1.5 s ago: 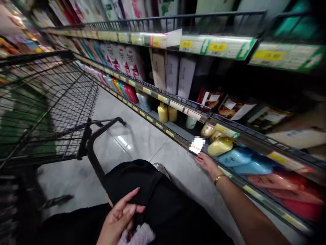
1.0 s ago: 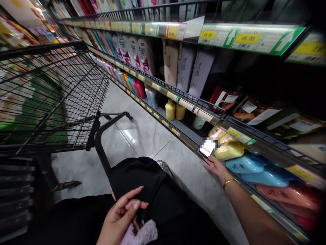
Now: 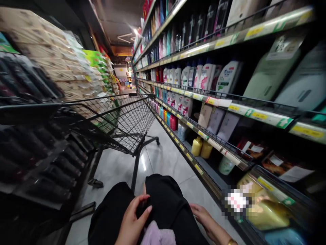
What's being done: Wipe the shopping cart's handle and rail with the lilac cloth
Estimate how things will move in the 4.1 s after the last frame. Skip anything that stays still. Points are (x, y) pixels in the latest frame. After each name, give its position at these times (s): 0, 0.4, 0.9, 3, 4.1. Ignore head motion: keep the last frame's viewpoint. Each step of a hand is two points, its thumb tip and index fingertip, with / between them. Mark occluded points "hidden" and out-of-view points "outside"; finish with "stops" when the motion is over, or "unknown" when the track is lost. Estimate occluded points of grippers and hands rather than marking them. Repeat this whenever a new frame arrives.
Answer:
lilac cloth: (158, 235) (158, 235) (158, 235) (122, 167) (65, 121)
black wire shopping cart: (117, 124) (117, 124) (117, 124) (7, 130) (84, 117)
left hand: (150, 207)/(148, 198) (146, 205)/(142, 206) (36, 124)/(89, 167) outside (38, 105)/(46, 116)

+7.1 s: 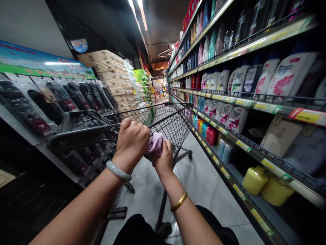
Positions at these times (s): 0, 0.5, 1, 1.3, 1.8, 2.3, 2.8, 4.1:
lilac cloth: (155, 144) (156, 145) (156, 148) (145, 149) (147, 151) (145, 151) (137, 143) (134, 160)
black wire shopping cart: (153, 133) (152, 134) (152, 136) (154, 136) (153, 137) (151, 139) (152, 140) (151, 135)
right hand: (155, 150)/(159, 141) (154, 151)/(159, 142) (154, 153)/(157, 144) (148, 155)/(148, 146) (148, 156)/(146, 152) (146, 155)/(143, 150) (143, 150)/(139, 144) (141, 168)/(135, 165)

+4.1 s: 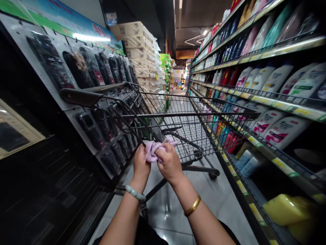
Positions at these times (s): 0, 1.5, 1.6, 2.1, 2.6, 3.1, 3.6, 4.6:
lilac cloth: (155, 149) (163, 153) (162, 160) (167, 154) (170, 146) (172, 151) (170, 144) (167, 141)
left hand: (149, 148)/(148, 146) (155, 149)/(156, 149) (155, 150)/(156, 150) (151, 151)/(149, 154) (163, 149)/(161, 142) (162, 150)/(161, 144) (162, 152)/(159, 146) (162, 151)/(160, 142)
right hand: (163, 160)/(156, 155) (169, 161)/(164, 154) (171, 164)/(165, 158) (175, 158)/(168, 152) (176, 153)/(170, 148) (178, 154)/(172, 148) (176, 152)/(171, 148) (172, 141)/(167, 140)

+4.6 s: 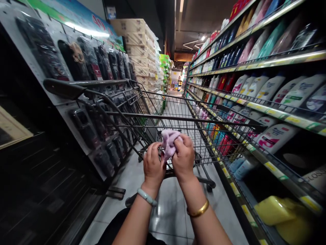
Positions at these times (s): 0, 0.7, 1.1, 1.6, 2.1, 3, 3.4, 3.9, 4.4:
lilac cloth: (170, 142) (157, 141) (166, 134) (162, 130) (168, 135) (168, 139) (169, 145) (170, 148) (168, 150)
black wire shopping cart: (176, 128) (164, 127) (166, 124) (169, 129) (172, 130) (176, 129) (175, 130) (174, 129) (174, 128)
left hand: (163, 152)/(161, 143) (163, 151)/(161, 142) (166, 149)/(162, 136) (160, 153)/(158, 138) (156, 151)/(153, 139) (163, 153)/(158, 142) (164, 155)/(161, 144) (162, 154)/(160, 143) (160, 153)/(159, 140)
right hand: (175, 143)/(170, 141) (162, 134)/(161, 136) (171, 137)/(168, 135) (170, 135)/(166, 135) (176, 134)/(171, 135) (177, 143)/(171, 142) (176, 148)/(172, 148) (174, 150)/(171, 151) (173, 154)/(169, 154)

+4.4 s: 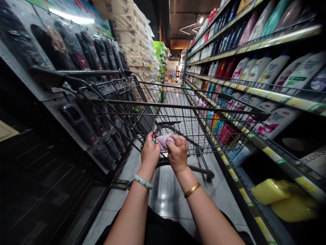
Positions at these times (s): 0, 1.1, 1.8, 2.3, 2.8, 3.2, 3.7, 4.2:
lilac cloth: (164, 142) (165, 146) (165, 142) (166, 134) (188, 125) (202, 117) (191, 112) (187, 113)
black wire shopping cart: (169, 118) (172, 118) (172, 119) (174, 123) (173, 123) (173, 125) (174, 127) (178, 127)
left hand: (156, 145)/(154, 132) (156, 142)/(152, 132) (156, 142)/(158, 135) (154, 143)/(154, 138) (162, 146)/(163, 141) (161, 147)/(164, 145) (154, 147)/(157, 145) (146, 108)/(140, 112)
right hand: (170, 145)/(166, 145) (171, 147)/(167, 146) (174, 142)/(168, 142) (173, 139)/(168, 137) (187, 133)/(185, 128) (191, 127)/(201, 114) (194, 121)/(190, 114) (196, 125)/(189, 114)

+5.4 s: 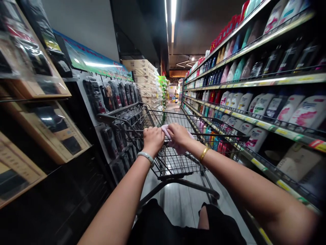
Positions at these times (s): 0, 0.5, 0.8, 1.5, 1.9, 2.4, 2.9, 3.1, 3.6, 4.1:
lilac cloth: (170, 135) (170, 129) (166, 133) (165, 133) (164, 133) (167, 134) (178, 134) (179, 134) (180, 133) (181, 132)
left hand: (163, 132)/(160, 135) (169, 136)/(163, 134) (161, 135)/(160, 137) (160, 133)/(159, 138) (160, 132)/(159, 138) (163, 131)/(164, 126) (168, 130)/(165, 134) (169, 131)/(163, 137) (171, 130)/(165, 135) (174, 130)/(166, 135)
right hand: (168, 130)/(169, 132) (173, 118)/(172, 109) (164, 125)/(161, 126) (163, 141)/(163, 130) (165, 140)/(164, 128) (169, 136)/(169, 131) (177, 138)/(177, 131) (177, 137)/(177, 131) stops

